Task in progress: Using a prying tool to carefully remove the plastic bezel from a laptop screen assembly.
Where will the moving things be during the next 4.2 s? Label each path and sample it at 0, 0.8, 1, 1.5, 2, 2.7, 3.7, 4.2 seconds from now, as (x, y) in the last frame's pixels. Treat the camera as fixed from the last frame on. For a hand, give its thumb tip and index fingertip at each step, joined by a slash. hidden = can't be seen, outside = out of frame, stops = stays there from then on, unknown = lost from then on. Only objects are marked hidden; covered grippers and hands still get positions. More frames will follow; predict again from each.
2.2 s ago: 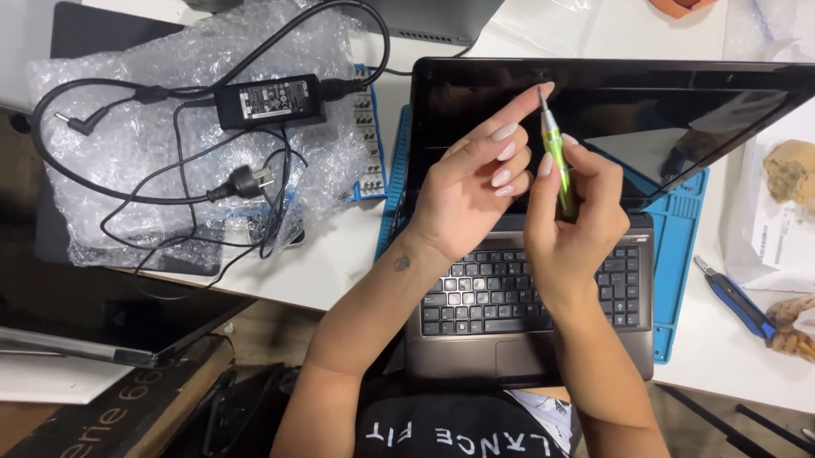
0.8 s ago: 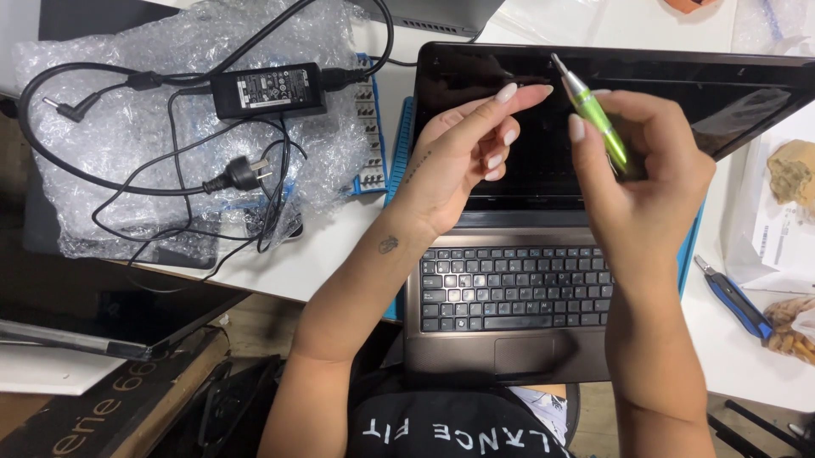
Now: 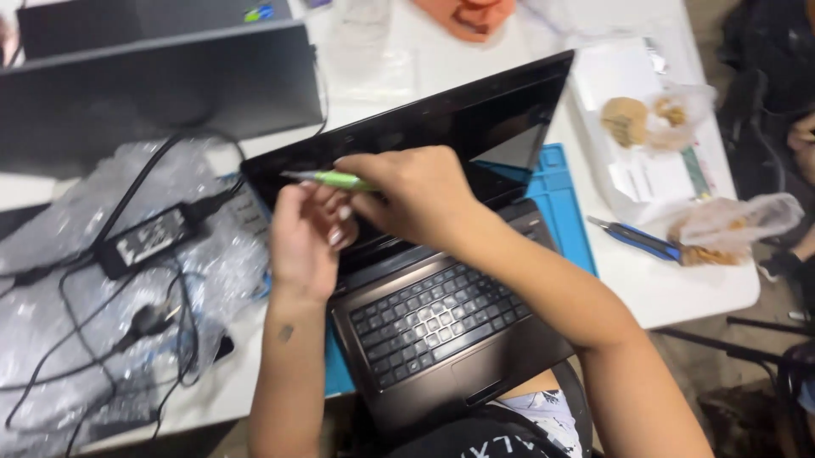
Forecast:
green precision screwdriver: (339, 179) (342, 181) (344, 181) (350, 187) (365, 170) (350, 176) (363, 193) (390, 198)
left hand: (311, 179)/(337, 188) (322, 183)/(354, 195) (326, 185)/(356, 198) (326, 185)/(353, 206) (328, 183)/(358, 168) (330, 185)/(350, 179) (335, 189)/(360, 186) (346, 196)/(368, 179)
right hand: (358, 189)/(338, 164) (360, 188)/(344, 164) (362, 188)/(346, 166) (366, 198)/(348, 167) (378, 182)/(351, 163) (377, 188)/(353, 165) (386, 205)/(353, 174) (404, 208)/(375, 183)

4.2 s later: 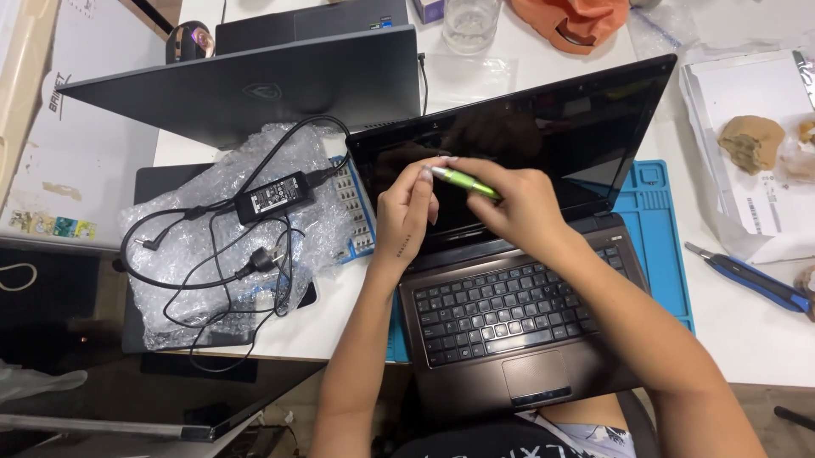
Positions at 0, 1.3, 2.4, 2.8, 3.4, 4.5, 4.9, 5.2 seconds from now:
green precision screwdriver: (463, 181) (457, 163) (496, 204) (559, 272) (572, 299) (579, 250) (568, 228) (551, 230)
left hand: (425, 172)/(447, 162) (435, 179)/(445, 165) (478, 219)/(476, 230) (560, 301)/(552, 306) (580, 342)/(579, 340) (556, 258)/(555, 256) (522, 220)/(524, 220) (489, 206)/(485, 196)
right hand: (476, 192)/(452, 164) (465, 171)/(441, 156) (481, 220)/(480, 209) (543, 286)/(560, 299) (569, 315)/(573, 327) (560, 259)/(561, 277) (553, 251)/(526, 236) (549, 250)/(521, 232)

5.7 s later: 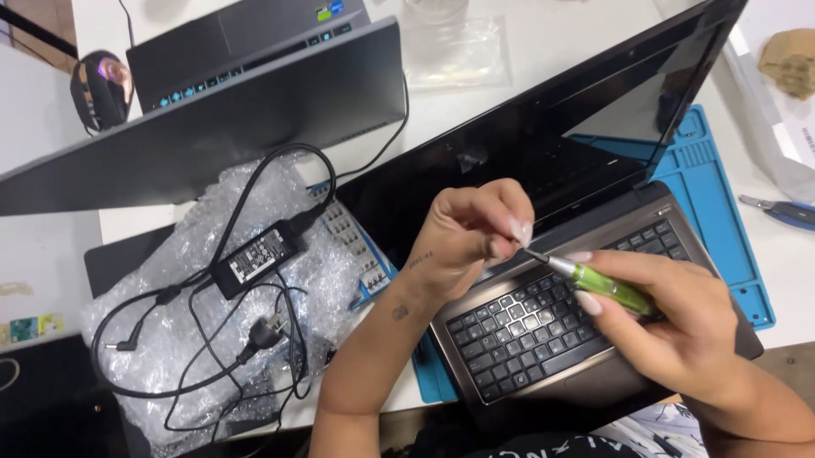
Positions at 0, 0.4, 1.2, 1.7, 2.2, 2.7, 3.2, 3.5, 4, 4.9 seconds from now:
green precision screwdriver: (596, 281) (595, 279) (575, 260) (548, 232) (545, 242) (546, 244) (519, 211) (511, 203) (507, 190) (507, 193)
left hand: (508, 255)/(514, 239) (519, 257)/(521, 242) (515, 235)/(512, 221) (487, 202)/(500, 193) (508, 214)/(523, 205) (494, 202)/(528, 186) (458, 151)/(423, 131) (459, 146)/(426, 135) (455, 147)/(429, 136) (445, 146)/(440, 140)
right hand: (586, 299)/(588, 263) (587, 295)/(588, 262) (570, 276)/(570, 246) (542, 248)/(545, 220) (540, 259)/(535, 233) (540, 258)/(538, 234) (510, 224)/(516, 203) (500, 213)/(508, 191) (499, 203)/(506, 183) (499, 203)/(506, 186)

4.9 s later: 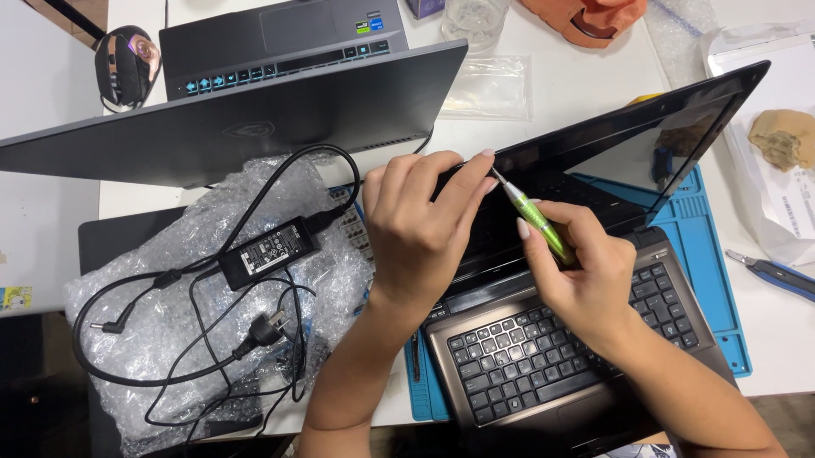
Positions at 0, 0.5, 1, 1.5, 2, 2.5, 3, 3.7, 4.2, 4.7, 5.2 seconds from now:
green precision screwdriver: (535, 218) (535, 217) (535, 216) (537, 217) (538, 215) (540, 213) (533, 205) (535, 200) (531, 189) (529, 194) (516, 198)
left hand: (488, 167)/(488, 160) (486, 167)/(485, 166) (486, 166)/(485, 168) (483, 165)/(483, 175) (486, 165)/(484, 172) (489, 169)/(478, 161) (487, 167)/(478, 162) (484, 167)/(475, 162) (484, 168)/(474, 159) (484, 169)/(467, 156) (482, 178)/(452, 159)
right hand: (526, 226)/(534, 211) (527, 227)/(535, 211) (527, 226)/(535, 211) (530, 227)/(537, 209) (532, 225)/(538, 206) (537, 221)/(549, 202) (537, 213)/(542, 196) (536, 216)/(554, 197) (543, 207)/(563, 208) (531, 210)/(555, 198) (520, 217)/(540, 198)

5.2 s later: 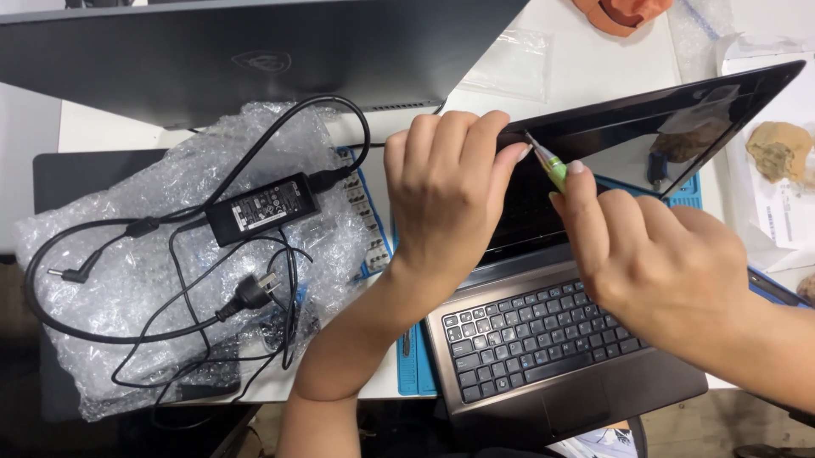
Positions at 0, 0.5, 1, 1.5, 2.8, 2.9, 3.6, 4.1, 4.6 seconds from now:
green precision screwdriver: (558, 172) (566, 171) (584, 178) (583, 176) (569, 174) (570, 173) (568, 172) (562, 174) (571, 171)
brown laptop with glossy black screen: (545, 247) (532, 245) (518, 249) (516, 251) (509, 254) (507, 253) (504, 255) (502, 255) (491, 258)
left hand: (522, 147)/(500, 122) (525, 147)/(501, 128) (527, 148)/(503, 134) (525, 148)/(502, 131) (526, 147)/(499, 137) (525, 146)/(499, 136) (522, 145)/(500, 136) (524, 148)/(494, 144) (527, 142)/(489, 146)
right hand: (559, 193)/(583, 174) (592, 184)/(606, 198) (586, 204)/(620, 180) (575, 195)/(615, 181) (569, 201)/(596, 150) (571, 201)/(593, 145) (575, 186)/(602, 194) (588, 199)/(583, 169) (583, 189)/(590, 190)

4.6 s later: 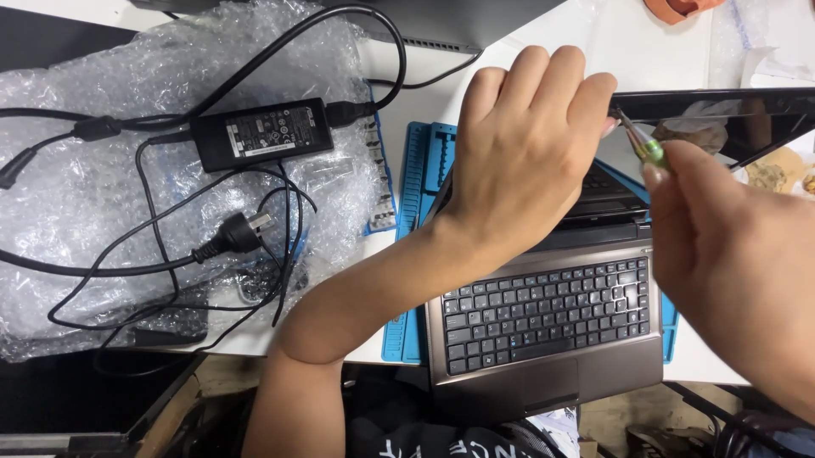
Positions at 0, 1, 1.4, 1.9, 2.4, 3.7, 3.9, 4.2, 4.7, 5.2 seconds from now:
brown laptop with glossy black screen: (545, 233) (541, 235) (544, 234) (542, 236) (541, 232) (536, 232) (536, 231) (539, 232) (537, 234) (529, 235)
left hand: (617, 107)/(585, 103) (613, 105)/(578, 107) (617, 109)/(581, 107) (613, 107)/(580, 106) (606, 96)/(579, 112) (568, 81)/(576, 110) (566, 77)/(579, 102) (560, 80)/(579, 107) (549, 88)/(575, 112) (552, 79)/(572, 117)
right hand: (662, 174)/(664, 176) (671, 163)/(659, 192) (664, 187)/(690, 165) (649, 183)/(671, 158) (675, 188)/(685, 160) (653, 179)/(679, 158) (662, 171)/(671, 166) (660, 157)/(671, 202) (656, 170)/(689, 142) (656, 169)/(674, 157)

